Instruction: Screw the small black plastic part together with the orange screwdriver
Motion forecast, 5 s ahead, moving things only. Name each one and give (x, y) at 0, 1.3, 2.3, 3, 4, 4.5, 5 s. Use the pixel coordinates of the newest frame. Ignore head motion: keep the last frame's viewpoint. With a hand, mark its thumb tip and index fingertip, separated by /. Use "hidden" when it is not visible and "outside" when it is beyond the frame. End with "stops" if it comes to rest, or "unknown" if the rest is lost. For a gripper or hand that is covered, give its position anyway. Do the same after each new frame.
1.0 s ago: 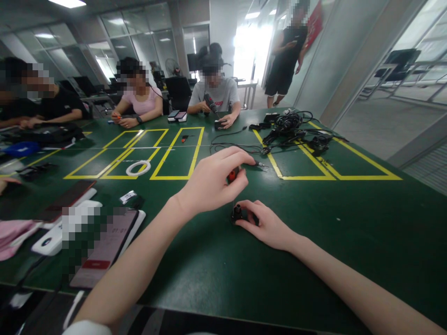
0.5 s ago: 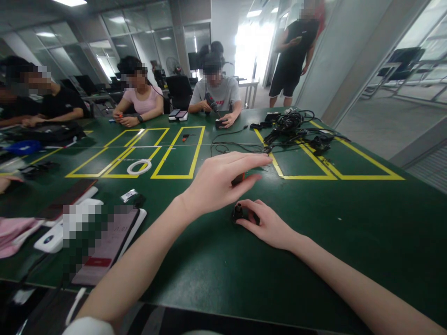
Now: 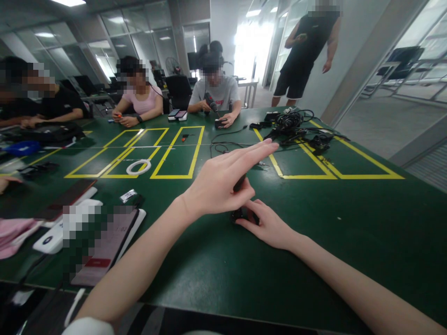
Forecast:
left hand: (244, 179)/(284, 152) (246, 176)/(268, 166) (249, 162)/(252, 180) (262, 173)/(246, 182) (259, 161)/(243, 171) (254, 165)/(248, 175) (250, 159)/(244, 170)

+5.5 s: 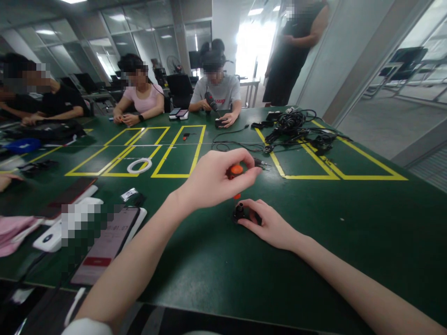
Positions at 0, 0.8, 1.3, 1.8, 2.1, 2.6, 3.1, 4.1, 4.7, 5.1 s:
orange and black screwdriver: (236, 177) (244, 174) (238, 178) (225, 182) (227, 181) (239, 178) (238, 179) (231, 180) stops
left hand: (261, 172)/(250, 179) (257, 185)/(258, 168) (245, 197)/(240, 182) (238, 197)/(226, 187) (241, 198)/(235, 186) (238, 199)/(237, 186) (240, 200)/(238, 188) (244, 201)/(233, 188) (242, 196)/(231, 186) (230, 186)/(237, 188)

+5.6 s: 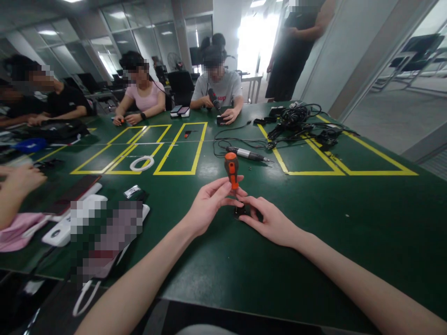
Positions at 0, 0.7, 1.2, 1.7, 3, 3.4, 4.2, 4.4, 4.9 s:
orange and black screwdriver: (233, 173) (228, 170) (227, 173) (228, 173) (227, 171) (231, 174) (229, 174) (225, 174) (223, 172)
left hand: (234, 183)/(240, 179) (234, 182)/(237, 180) (229, 179)/(240, 180) (231, 180)/(241, 181) (233, 182)/(240, 181) (238, 187)/(233, 183) (237, 188)/(239, 181) (238, 190)/(230, 185) (239, 182)/(227, 183)

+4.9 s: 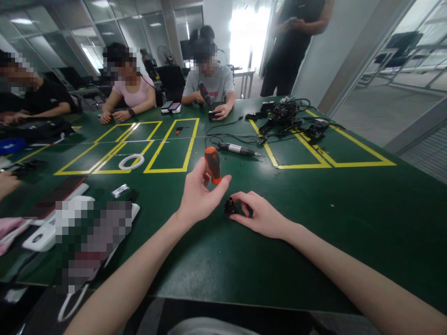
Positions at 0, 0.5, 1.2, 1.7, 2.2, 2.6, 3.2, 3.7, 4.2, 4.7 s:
orange and black screwdriver: (214, 168) (207, 170) (214, 169) (219, 179) (221, 174) (238, 178) (231, 178) (225, 178) (221, 170) (223, 167)
small black plastic part: (235, 208) (235, 208) (236, 208) (236, 207) (236, 207) (240, 209) (245, 210) (237, 209) stops
left hand: (230, 178)/(217, 179) (227, 168)/(211, 186) (233, 168)/(218, 142) (217, 160)/(221, 159) (239, 162)/(229, 174) (248, 169)/(242, 178) (242, 176)/(253, 170) (238, 163)/(240, 171) (219, 156)/(228, 146) (226, 174)/(234, 159)

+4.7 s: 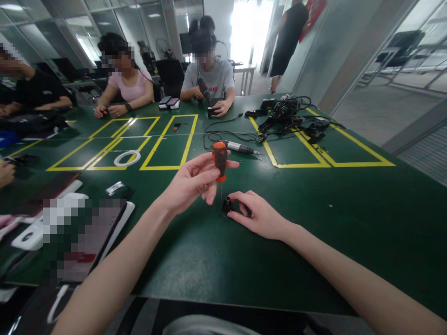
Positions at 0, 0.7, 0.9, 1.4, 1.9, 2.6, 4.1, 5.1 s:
left hand: (223, 173)/(232, 157) (220, 173)/(229, 160) (221, 172)/(231, 161) (228, 177)/(219, 148) (223, 178)/(215, 141) (220, 178)/(216, 137) stops

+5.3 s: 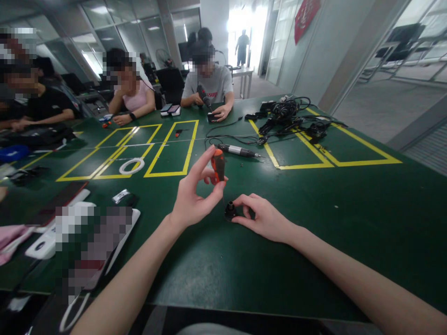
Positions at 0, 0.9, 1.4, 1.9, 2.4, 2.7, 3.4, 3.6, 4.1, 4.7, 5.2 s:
left hand: (224, 184)/(216, 146) (228, 186)/(217, 148) (225, 187)/(219, 150) (226, 185)/(218, 149) (225, 188)/(216, 155) (229, 188)/(211, 152) (225, 188)/(216, 146) (227, 187)/(215, 144) (224, 188)/(220, 148) (232, 193)/(219, 149) (233, 191)/(217, 149)

